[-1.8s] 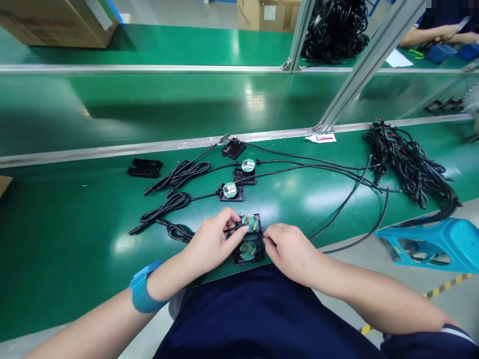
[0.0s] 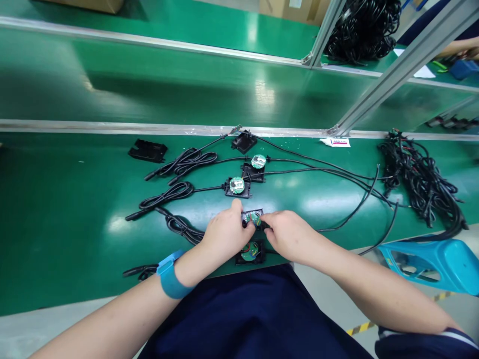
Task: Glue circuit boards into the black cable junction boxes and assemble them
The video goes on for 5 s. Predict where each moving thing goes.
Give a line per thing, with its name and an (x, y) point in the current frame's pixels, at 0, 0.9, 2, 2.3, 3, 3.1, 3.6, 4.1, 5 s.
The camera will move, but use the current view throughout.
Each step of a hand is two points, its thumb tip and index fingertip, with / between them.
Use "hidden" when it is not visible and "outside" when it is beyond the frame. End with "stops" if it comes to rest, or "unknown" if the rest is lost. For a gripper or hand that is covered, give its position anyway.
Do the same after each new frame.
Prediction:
left hand: (248, 221)/(243, 214) (247, 222)/(244, 214) (247, 223)/(244, 216) (245, 228)/(245, 219) (238, 226)/(234, 236) (237, 226)/(233, 235) (229, 232)/(235, 236) (233, 230)/(232, 236) (225, 232)/(229, 236)
right hand: (269, 228)/(263, 229) (262, 219)/(268, 223) (253, 217)/(263, 214) (255, 220)/(262, 213) (258, 219)/(261, 212) (259, 219)/(261, 212) (257, 220)/(261, 213) (247, 221)/(259, 211) (240, 224)/(258, 210)

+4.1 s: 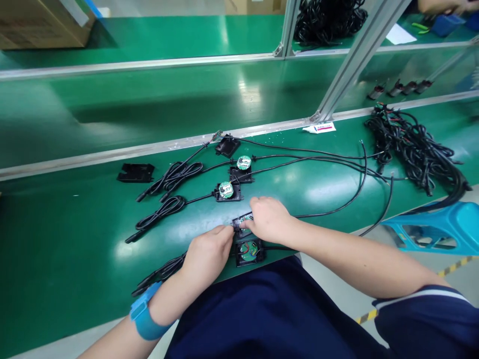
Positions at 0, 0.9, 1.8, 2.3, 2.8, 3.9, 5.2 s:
black junction box with circuit board and cables: (249, 251) (249, 251) (253, 255) (247, 264) (46, 180) (33, 107) (33, 107)
round circuit board with black cables: (244, 222) (243, 222) (251, 230) (244, 239) (55, 167) (7, 104) (7, 104)
black junction box shell: (243, 224) (242, 224) (251, 230) (244, 239) (55, 167) (7, 104) (7, 104)
left hand: (230, 234)/(231, 239) (222, 236)/(228, 240) (252, 263)/(266, 236) (247, 273)/(257, 244) (56, 192)/(90, 154) (194, 170)/(199, 172) (218, 199)/(213, 198)
right hand: (241, 222)/(253, 211) (235, 226)/(252, 210) (310, 248)/(304, 228) (342, 240)/(334, 236) (416, 54)/(400, 61) (251, 184)/(247, 182) (246, 199)/(250, 204)

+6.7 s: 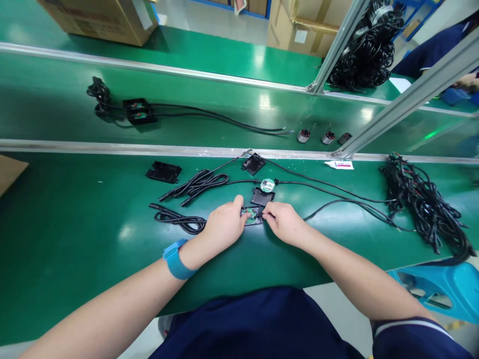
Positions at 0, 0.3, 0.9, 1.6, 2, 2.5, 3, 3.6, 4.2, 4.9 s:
round circuit board with black cables: (251, 213) (251, 214) (251, 216) (247, 218) (247, 220) (247, 221) (247, 220) (251, 219) (250, 238) (249, 236)
black junction box shell: (252, 216) (252, 216) (251, 217) (247, 220) (247, 221) (247, 222) (247, 221) (250, 220) (249, 240) (249, 236)
left hand: (247, 214)/(242, 209) (246, 213)/(242, 208) (246, 213)/(242, 206) (244, 219)/(243, 213) (236, 226)/(235, 228) (236, 226)/(236, 229) (236, 223)/(235, 229) (229, 228)/(234, 228) (241, 235)/(237, 236) (249, 184)/(255, 178)
right hand: (265, 215)/(265, 219) (266, 215)/(265, 221) (256, 230)/(253, 216) (253, 221)/(253, 220) (253, 220)/(252, 223) (253, 223)/(253, 224) (254, 222)/(253, 223) (250, 233)/(245, 218) (248, 260)/(246, 241) (284, 192)/(278, 191)

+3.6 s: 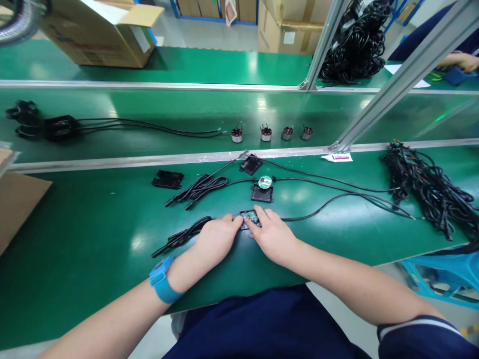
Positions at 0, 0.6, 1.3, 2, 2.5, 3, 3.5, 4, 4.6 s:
round circuit board with black cables: (251, 217) (251, 236) stops
black junction box shell: (251, 218) (250, 237) stops
round circuit board with black cables: (265, 182) (265, 182) (261, 179) (264, 194) (265, 196) stops
left hand: (230, 227)/(235, 227) (241, 233)/(237, 234) (245, 183)/(251, 177) (258, 193)/(254, 190) (259, 196)/(257, 193) stops
right hand: (250, 231)/(244, 216) (249, 256)/(247, 238) (280, 188)/(275, 188) (277, 202)/(279, 209) (276, 201)/(279, 208) (275, 194)/(275, 200) (276, 197)/(278, 204) (276, 200)/(275, 203) (267, 207)/(264, 203)

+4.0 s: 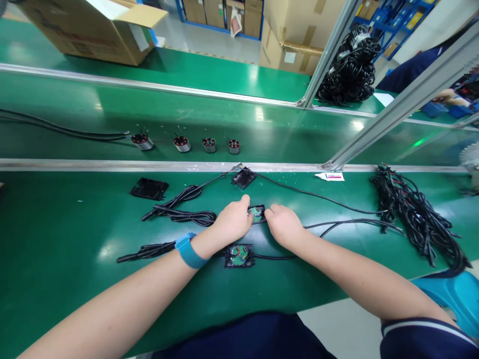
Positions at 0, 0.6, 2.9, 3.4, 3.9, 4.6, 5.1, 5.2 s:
round circuit board with black cables: (236, 169) (236, 169) (236, 169) (236, 169) (236, 169) (234, 164) (242, 183) (246, 184)
right hand: (269, 218)/(268, 221) (259, 226)/(256, 220) unknown

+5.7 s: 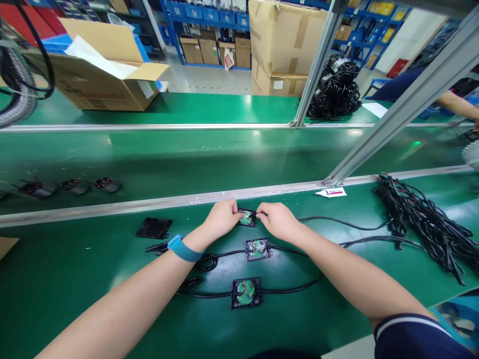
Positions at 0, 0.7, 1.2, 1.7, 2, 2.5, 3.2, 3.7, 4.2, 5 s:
round circuit board with black cables: (246, 216) (247, 218) (247, 218) (248, 218) (246, 219) (246, 221) (247, 225) (248, 225) (247, 225) (252, 227)
left hand: (243, 214)/(235, 215) (243, 218)/(242, 210) (243, 218)/(243, 212) (243, 218)/(243, 211) (244, 218)/(243, 212) (243, 222)/(242, 218) (236, 227)/(234, 231) (237, 227)/(237, 233) (235, 234)/(238, 232) (244, 232)/(248, 212)
right hand: (259, 214)/(257, 216) (262, 214)/(258, 217) (260, 216)/(261, 224) (261, 218)/(260, 220) (252, 225)/(248, 220) (246, 224)/(250, 226) (252, 223)/(249, 221) (250, 223)/(250, 223) (242, 246)/(244, 226) (261, 253)/(253, 230)

